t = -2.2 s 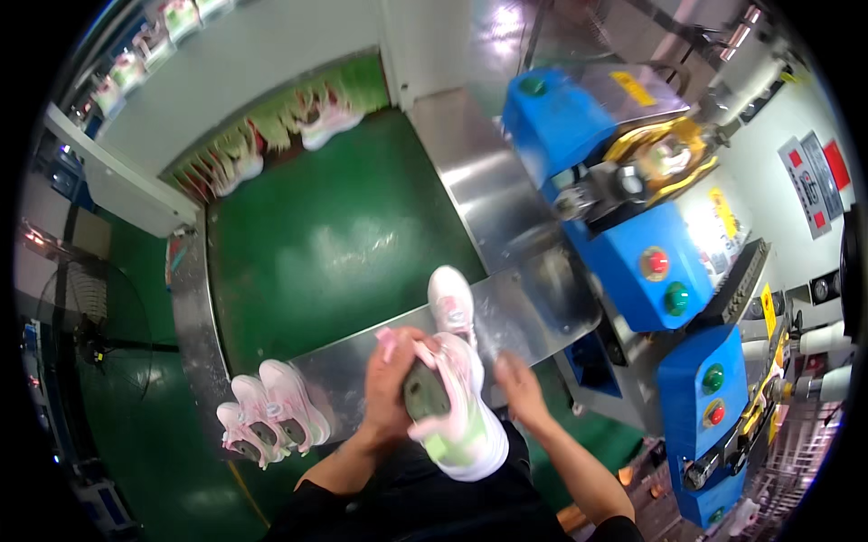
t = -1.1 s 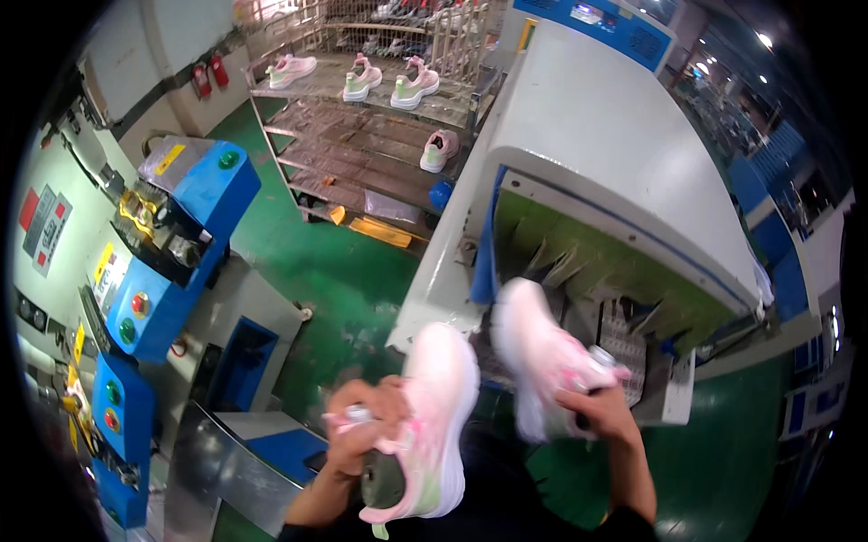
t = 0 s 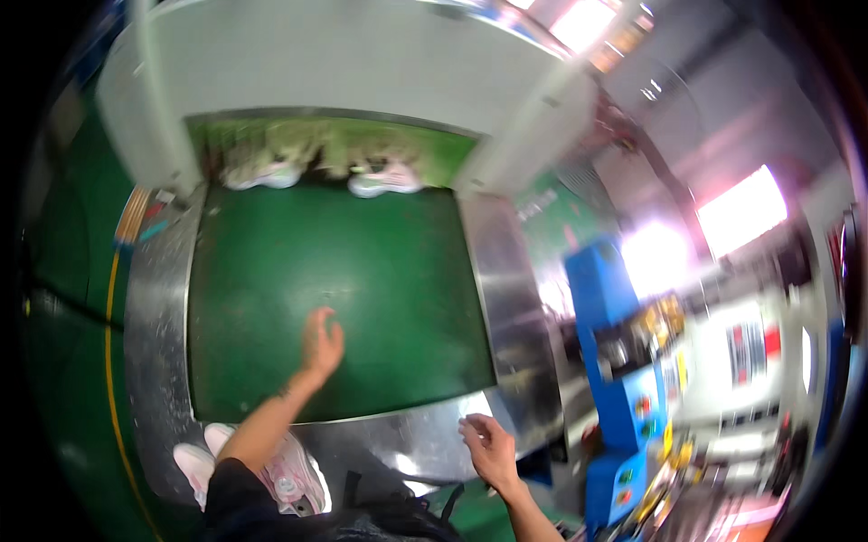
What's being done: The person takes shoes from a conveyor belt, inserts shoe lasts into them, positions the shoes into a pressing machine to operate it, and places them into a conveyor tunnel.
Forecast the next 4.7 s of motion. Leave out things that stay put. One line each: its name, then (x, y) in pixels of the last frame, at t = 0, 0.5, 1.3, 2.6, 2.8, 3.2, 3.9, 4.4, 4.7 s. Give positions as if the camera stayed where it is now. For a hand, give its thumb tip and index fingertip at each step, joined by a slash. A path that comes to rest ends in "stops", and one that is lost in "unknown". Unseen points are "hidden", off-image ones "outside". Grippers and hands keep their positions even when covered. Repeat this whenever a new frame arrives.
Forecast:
pink and white sneaker: (263, 173) (304, 174) (479, 466) outside outside outside outside stops
pink and white sneaker: hidden hidden hidden outside outside outside outside outside (508, 496)
left hand: (335, 327)/(330, 313) (242, 346)/(236, 328) (443, 526)/(458, 452) outside outside outside outside/(537, 538) outside (482, 498)/(467, 469)
right hand: (464, 435)/(465, 427) (314, 180)/(328, 156) (477, 535)/(494, 513) outside outside (640, 535)/(642, 539) outside outside outside

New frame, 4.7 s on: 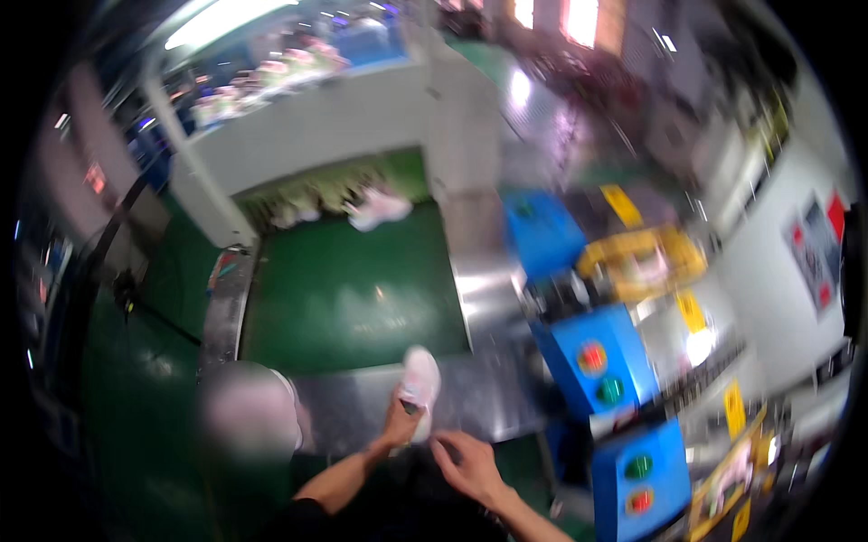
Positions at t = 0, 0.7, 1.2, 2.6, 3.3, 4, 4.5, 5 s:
pink and white sneaker: (416, 393) (402, 404) (402, 404) (402, 404) (402, 404) (402, 404) (402, 404) (436, 431)
pink and white sneaker: (378, 209) (378, 209) (341, 285) (576, 430) (626, 326) (651, 358) stops
pink and white sneaker: (640, 267) hidden hidden (626, 335) (398, 302) (426, 378) (399, 532) (246, 384)
left hand: (427, 414)/(406, 390) (300, 353)/(286, 339) (287, 328)/(279, 315) (627, 332)/(632, 311) (373, 323)/(381, 324) (371, 364)/(396, 361) (367, 541)/(398, 488) (281, 383)/(299, 389)
right hand: (435, 452)/(435, 441) (346, 272)/(333, 247) (353, 300)/(368, 285) (523, 484)/(548, 482) (627, 320)/(651, 330) (529, 490)/(573, 467) (424, 528)/(416, 498) (414, 448)/(451, 446)

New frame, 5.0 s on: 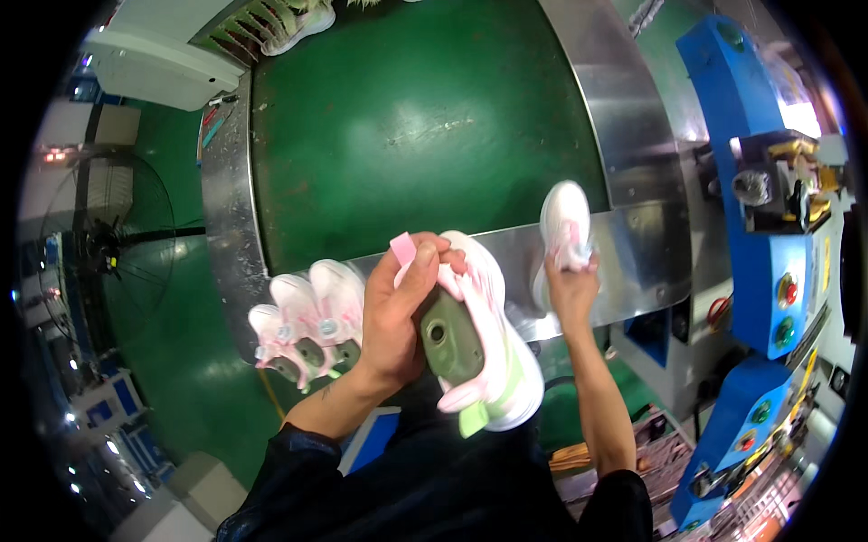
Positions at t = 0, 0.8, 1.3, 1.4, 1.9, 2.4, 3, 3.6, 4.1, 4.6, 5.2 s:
pink and white sneaker: (772, 395) (772, 395) (772, 395) (772, 395) (772, 395) (772, 395) (772, 395) (772, 395) (772, 395) (794, 410) (652, 414)
pink and white sneaker: (566, 241) outside outside outside hidden hidden hidden hidden hidden hidden hidden
pink and white sneaker: (475, 336) outside outside outside hidden hidden hidden hidden hidden hidden hidden
pink and white sneaker: (298, 27) (298, 27) (298, 27) (298, 27) (298, 27) (341, 39) (517, 239) (753, 433) (755, 504) (730, 504) (789, 395)
left hand: (447, 273)/(466, 265) outside outside outside (507, 217)/(511, 200) (362, 199)/(349, 185) (369, 192)/(351, 184) (725, 401)/(729, 346) (776, 427)/(786, 391) (795, 415)/(798, 397) (679, 410)/(672, 381)
right hand: (550, 267)/(581, 254) outside outside outside (625, 350)/(629, 332) (373, 19)/(369, 0) (555, 271)/(564, 258) (718, 437)/(727, 401) (724, 519)/(729, 504) (711, 516)/(714, 507) (787, 388)/(787, 391)

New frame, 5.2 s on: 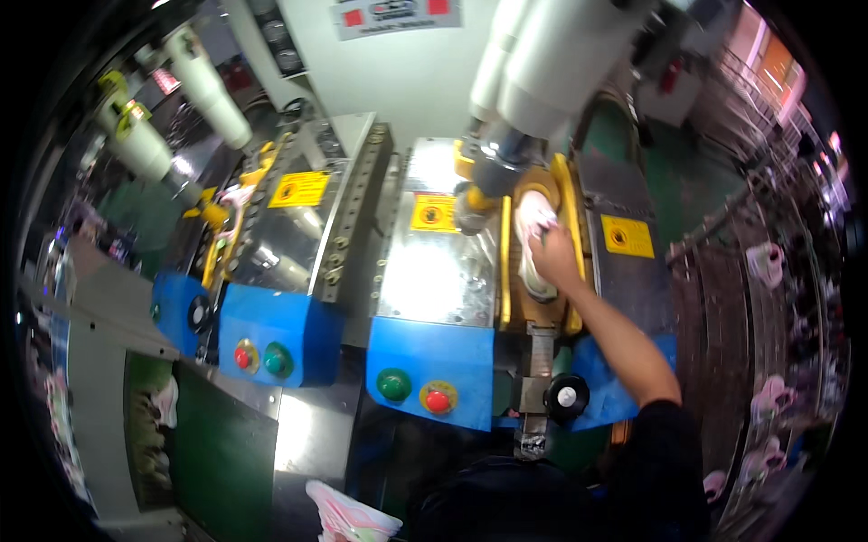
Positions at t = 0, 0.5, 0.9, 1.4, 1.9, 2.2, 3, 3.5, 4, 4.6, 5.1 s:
pink and white sneaker: (353, 516) (357, 457) (347, 458) (265, 473) (238, 463) stops
pink and white sneaker: (233, 206) (233, 206) (233, 206) (233, 206) (233, 206) (233, 206) (233, 206) (233, 206) (222, 238) (173, 403) (145, 400)
pink and white sneaker: (164, 402) (164, 402) (164, 402) (164, 402) (164, 402) (150, 374) (181, 462) (245, 413) (226, 349) (233, 229) (184, 263)
left hand: (334, 511)/(319, 499) (337, 467)/(335, 454) (325, 470)/(324, 465) (295, 477)/(270, 478) (235, 483)/(225, 483) (225, 502)/(215, 500) (167, 480)/(178, 459) (211, 374)/(210, 358) (227, 233)/(230, 221) (181, 430)/(180, 426) (160, 440)/(167, 422)
right hand: (533, 237)/(547, 228) (536, 244)/(556, 227) (352, 366)/(348, 341) (290, 510)/(280, 505) (197, 466)/(189, 449) (144, 381)/(133, 377) (180, 490)/(152, 459) (253, 435)/(259, 413) (234, 385)/(251, 367) (242, 227)/(257, 211) (224, 354)/(214, 313)

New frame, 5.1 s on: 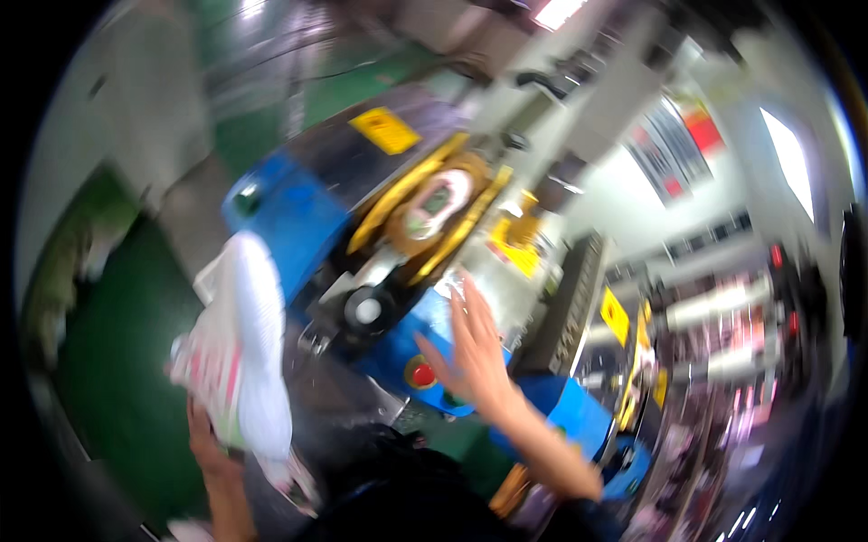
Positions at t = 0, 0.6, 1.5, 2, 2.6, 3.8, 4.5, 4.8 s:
pink and white sneaker: (292, 481) (292, 481) (330, 515) outside hidden hidden hidden hidden
pink and white sneaker: (239, 350) outside outside hidden hidden hidden hidden hidden
pink and white sneaker: hidden (94, 476) (94, 476) hidden hidden (120, 291) outside hidden
left hand: (199, 407)/(211, 376) outside/(383, 536) (203, 522)/(219, 514) unknown
right hand: (427, 339)/(456, 291) (447, 530)/(398, 519) (337, 523)/(345, 515) unknown

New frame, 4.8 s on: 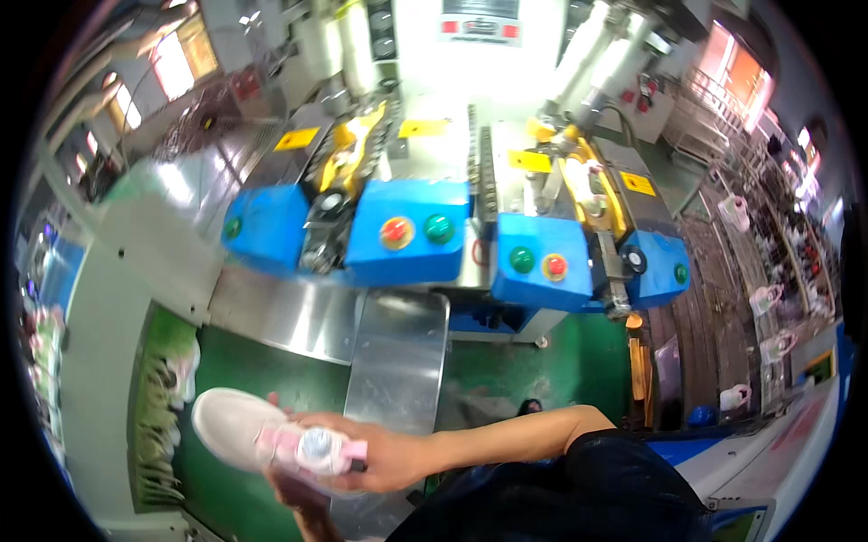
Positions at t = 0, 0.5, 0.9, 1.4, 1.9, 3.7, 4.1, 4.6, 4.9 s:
pink and white sneaker: (580, 186) (580, 186) (569, 184) (537, 260) (462, 391) (361, 378) stops
pink and white sneaker: (278, 439) (713, 181) (725, 179) (625, 137) (592, 131) hidden hidden hidden hidden
pink and white sneaker: (186, 369) (186, 369) (186, 369) (186, 369) (186, 369) (186, 369) (191, 251) (321, 354) (221, 445)
left hand: (268, 459)/(276, 407) (611, 244)/(571, 221) (579, 176)/(565, 165) (550, 284)/(511, 271) (460, 408)/(451, 406) (241, 433)/(225, 436) (222, 458)/(207, 453) (201, 420)/(202, 411) (87, 385)/(130, 351)
right hand: (339, 485)/(307, 434) (688, 263)/(677, 249) (710, 276)/(704, 263) (615, 145)/(607, 147) (576, 150)/(583, 146) (207, 338)/(190, 316) (189, 242)/(171, 239) (259, 382)/(263, 327) (184, 474)/(196, 337)

